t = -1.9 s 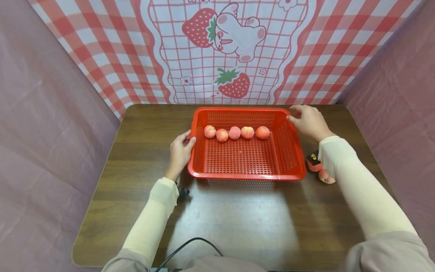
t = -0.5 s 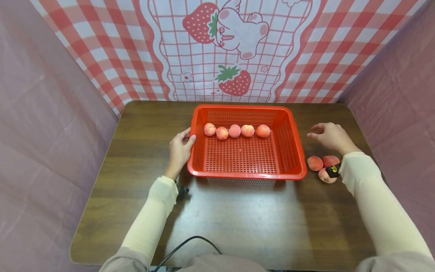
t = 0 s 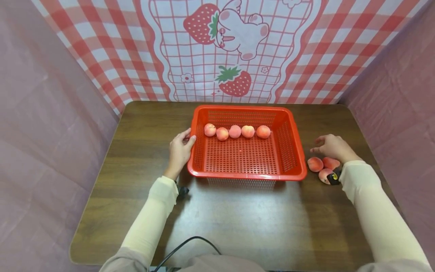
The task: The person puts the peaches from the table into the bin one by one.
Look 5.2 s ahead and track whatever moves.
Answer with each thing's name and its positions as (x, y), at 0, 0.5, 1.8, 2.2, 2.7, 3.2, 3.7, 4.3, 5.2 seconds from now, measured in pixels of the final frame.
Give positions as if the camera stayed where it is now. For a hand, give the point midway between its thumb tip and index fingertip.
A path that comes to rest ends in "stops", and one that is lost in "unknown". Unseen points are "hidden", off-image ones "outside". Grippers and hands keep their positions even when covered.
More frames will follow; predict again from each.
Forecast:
pink-orange peach: (315, 164) (315, 164) (315, 164) (315, 161) (315, 158) (317, 153) (318, 146) (317, 134) (299, 121)
right hand: (315, 147) (318, 155) (315, 161) (316, 157) (316, 155) (317, 150) (319, 143) (318, 131) (300, 118)

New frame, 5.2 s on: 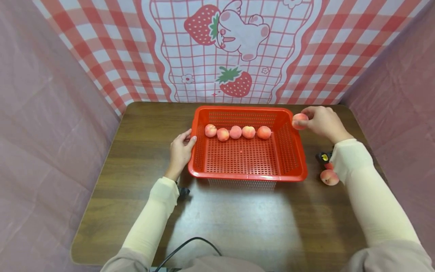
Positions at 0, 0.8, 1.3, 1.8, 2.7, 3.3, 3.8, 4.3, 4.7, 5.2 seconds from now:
pink-orange peach: (300, 122) (280, 117) (267, 117) (258, 119) (242, 128) (229, 136) (221, 143) (213, 147) (209, 145) (210, 144)
right hand: (300, 118) (281, 114) (268, 114) (260, 117) (243, 126) (231, 138) (223, 144) (217, 148) (213, 144) (215, 139)

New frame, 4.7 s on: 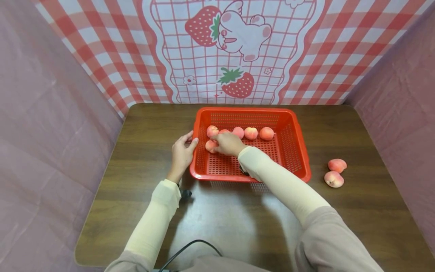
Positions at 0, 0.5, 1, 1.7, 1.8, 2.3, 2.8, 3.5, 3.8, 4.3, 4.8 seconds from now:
right hand: (215, 146) (217, 140) (224, 132) (238, 119) (240, 118) (249, 111) (262, 108) (276, 109) (282, 108) (292, 104) (307, 102)

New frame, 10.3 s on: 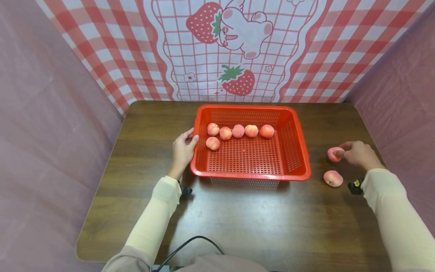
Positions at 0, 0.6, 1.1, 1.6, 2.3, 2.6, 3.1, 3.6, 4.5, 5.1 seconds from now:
pink peach: (335, 154) (335, 150) (334, 146) (332, 137) (327, 131) (325, 129) (320, 127) (316, 125) (312, 122) (304, 118)
right hand: (340, 149) (341, 144) (339, 140) (336, 132) (331, 127) (329, 126) (324, 124) (320, 122) (316, 118) (308, 114)

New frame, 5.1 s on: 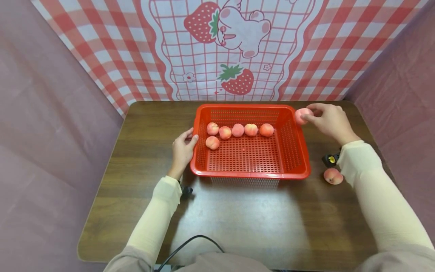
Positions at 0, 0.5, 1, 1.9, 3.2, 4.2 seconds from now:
pink peach: (303, 116) (290, 116) (281, 113) (257, 120) (239, 132) (232, 143)
right hand: (307, 112) (294, 111) (285, 110) (260, 118) (240, 132) (233, 142)

